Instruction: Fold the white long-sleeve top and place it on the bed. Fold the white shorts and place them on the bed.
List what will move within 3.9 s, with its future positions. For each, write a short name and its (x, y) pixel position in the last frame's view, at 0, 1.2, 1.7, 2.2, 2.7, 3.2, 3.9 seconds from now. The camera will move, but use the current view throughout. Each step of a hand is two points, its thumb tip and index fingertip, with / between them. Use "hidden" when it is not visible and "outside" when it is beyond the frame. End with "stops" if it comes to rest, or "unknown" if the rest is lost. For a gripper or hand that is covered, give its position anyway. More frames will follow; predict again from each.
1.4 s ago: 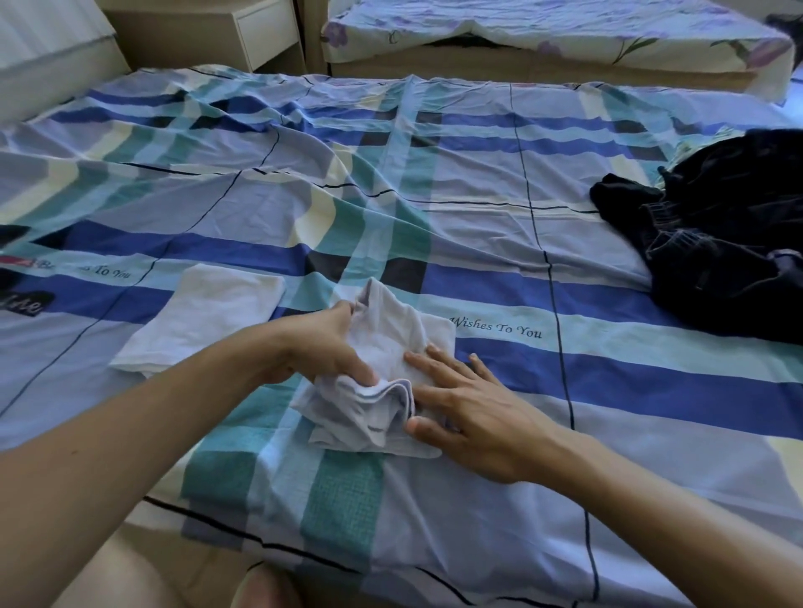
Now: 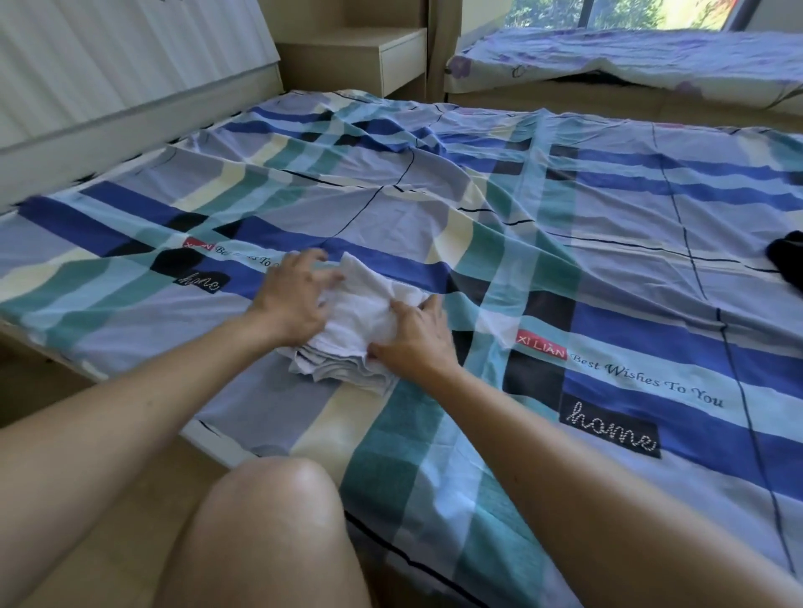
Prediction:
white long-sleeve top: (351, 316) hidden hidden (428, 311) stops
left hand: (332, 302)/(340, 278) outside (799, 439)/(780, 382) (789, 395)/(762, 345) (777, 421)/(754, 370) outside/(777, 378) (709, 266)/(762, 280)
right hand: (368, 347)/(392, 304) outside outside outside outside outside outside

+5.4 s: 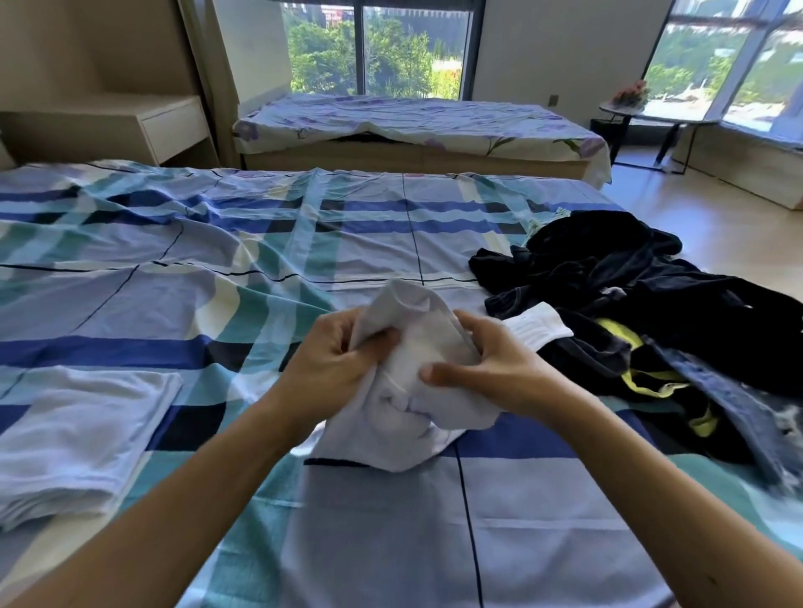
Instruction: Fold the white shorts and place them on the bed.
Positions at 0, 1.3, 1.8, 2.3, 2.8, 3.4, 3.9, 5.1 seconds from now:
white shorts: (408, 376) (383, 140) (380, 160) (337, 188) outside (371, 474) (389, 462) (426, 405)
left hand: (399, 331)/(398, 348) outside outside outside outside (356, 437)/(332, 448) (336, 358)/(341, 327) (260, 334)/(260, 291)
right hand: (421, 370)/(423, 342) outside outside (337, 10)/outside outside (450, 427)/(434, 432) (472, 416)/(469, 414) (331, 439)/(332, 394)

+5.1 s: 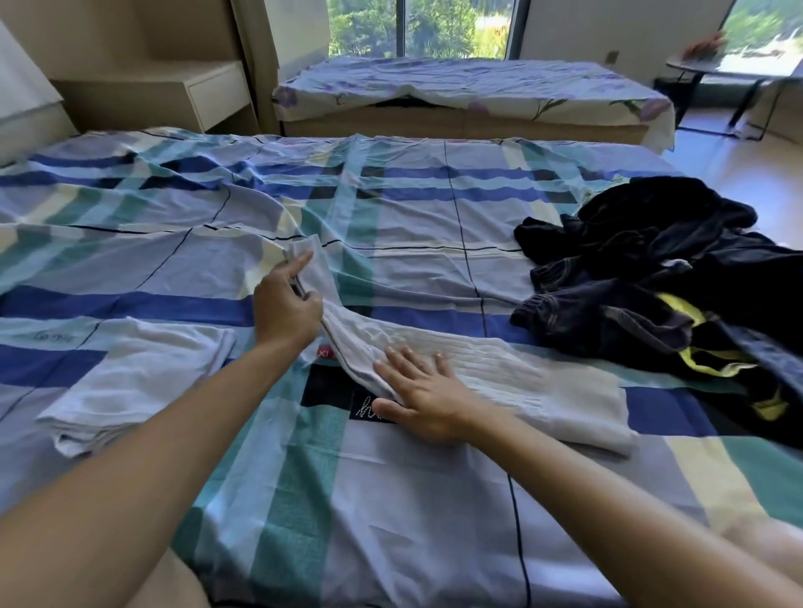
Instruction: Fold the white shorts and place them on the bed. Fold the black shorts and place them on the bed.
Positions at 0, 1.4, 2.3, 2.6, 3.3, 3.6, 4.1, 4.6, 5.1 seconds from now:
white shorts: (470, 370) (486, 379) (411, 358) (413, 360) (173, 364) (61, 355) (99, 380) (147, 368) (147, 368)
left hand: (308, 294)/(308, 253) (497, 431)/(502, 397) (380, 332)/(348, 317) (387, 347)/(374, 341) (201, 320)/(207, 316) (70, 330)/(75, 321) (160, 375)/(162, 336) (369, 296)/(360, 272) (515, 355)/(505, 323)
right hand: (375, 397)/(375, 356) (571, 383)/(574, 354) (421, 396)/(416, 357) (446, 365)/(448, 352) (299, 366)/(287, 332) (160, 359)/(159, 323) (179, 381)/(204, 339) (407, 326)/(404, 289) (656, 313)/(687, 275)

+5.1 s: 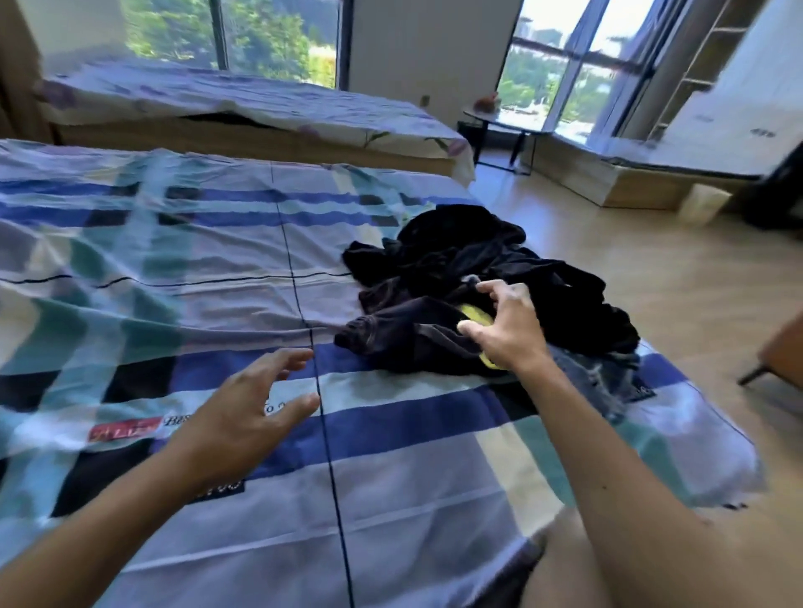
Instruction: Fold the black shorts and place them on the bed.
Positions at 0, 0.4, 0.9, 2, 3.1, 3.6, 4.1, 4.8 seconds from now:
black shorts: (408, 336) (389, 334) (366, 333) (280, 411) (156, 368) (165, 346) (195, 455) (230, 440)
left hand: (319, 397)/(318, 358) (313, 413)/(314, 375) (310, 412)/(281, 341) (226, 392)/(237, 383) (155, 324)/(162, 277) (144, 337)/(142, 296) (160, 461)/(170, 444) (228, 460)/(241, 399)
right hand: (456, 325)/(474, 290) (406, 356)/(405, 313) (370, 325)/(356, 317) (312, 316)/(304, 318) (229, 344)/(251, 267) (210, 364)/(219, 322) (231, 468)/(242, 462) (248, 422)/(294, 364)

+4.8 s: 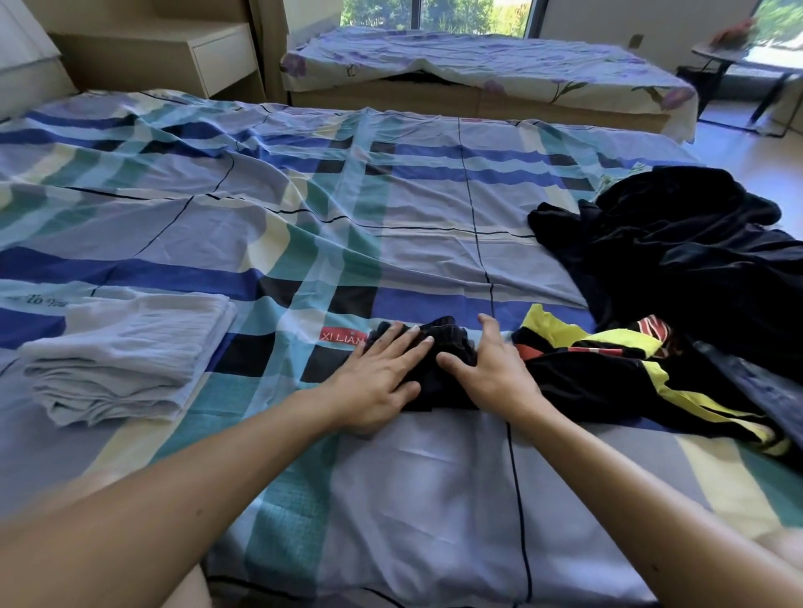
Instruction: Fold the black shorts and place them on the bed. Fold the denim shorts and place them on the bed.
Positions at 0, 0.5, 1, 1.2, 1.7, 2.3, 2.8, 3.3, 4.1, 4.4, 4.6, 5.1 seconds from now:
black shorts: (429, 364) (396, 354) (143, 289) (122, 325) (127, 338) (133, 315) stops
black shirt with yellow trim: (621, 374) (621, 374) (621, 374) (621, 374) (621, 374) (621, 374) (584, 369) (567, 337) (582, 386) (571, 425) stops
large black garment: (703, 270) (703, 270) (703, 270) (703, 270) (703, 270) (703, 270) (703, 270) (703, 270) (755, 278) outside outside (753, 315)
left hand: (417, 381)/(432, 333) (393, 339)/(381, 346) (137, 260)/(128, 235) (95, 302)/(82, 276) (137, 342)/(147, 299) (429, 300)/(428, 277) (515, 383)/(509, 360) (545, 396)/(527, 323) (572, 451)/(561, 366) (598, 397)/(517, 260) (540, 370)/(537, 276) (462, 285)/(472, 281)
right hand: (438, 354)/(480, 313) (419, 338)/(446, 307) (214, 294)/(248, 249) (170, 318)/(217, 269) (157, 336)/(175, 294) (465, 311)/(474, 270) (612, 390)/(596, 345) (538, 332)/(535, 315) (680, 305)/(670, 297) (574, 291)/(591, 280) (525, 329)/(516, 306) (571, 412)/(603, 407)

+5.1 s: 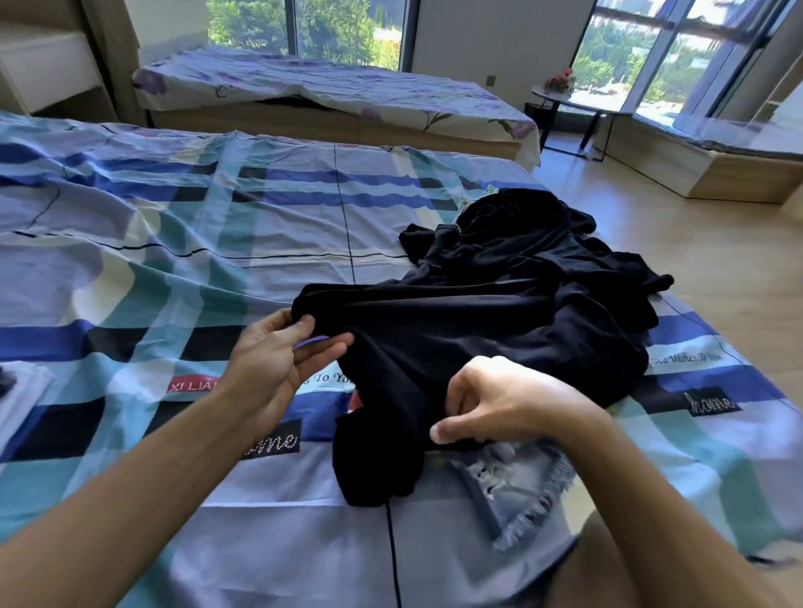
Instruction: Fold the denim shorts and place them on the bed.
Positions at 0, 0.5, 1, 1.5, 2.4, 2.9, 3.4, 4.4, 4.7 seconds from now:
ripped denim shorts: (514, 489) (474, 362) (440, 345) (304, 429) (165, 375) (142, 353) (202, 310) (264, 298) (192, 303)
black shirt with yellow trim: (374, 458) (434, 430) (430, 431) (494, 402) (494, 402) (362, 431) (527, 392) (495, 352) (495, 352)
large black garment: (496, 338) (499, 307) (485, 302) (485, 302) (485, 310) (501, 337) (525, 300) (507, 289) (507, 289)
left hand: (316, 318)/(323, 313) (402, 466)/(392, 367) (398, 451)/(380, 365) (305, 309)/(314, 313) (168, 331)/(192, 241) (162, 288)/(121, 208) (206, 283)/(204, 235) (241, 231)/(224, 205) (272, 262)/(230, 203)
right hand: (424, 431)/(457, 418) (495, 303)/(510, 283) (453, 371)/(457, 317) (302, 394)/(298, 331) (447, 309)/(429, 282) (294, 444)/(308, 370) (497, 334)/(504, 305) (368, 216)/(387, 201) (292, 261)/(249, 237)

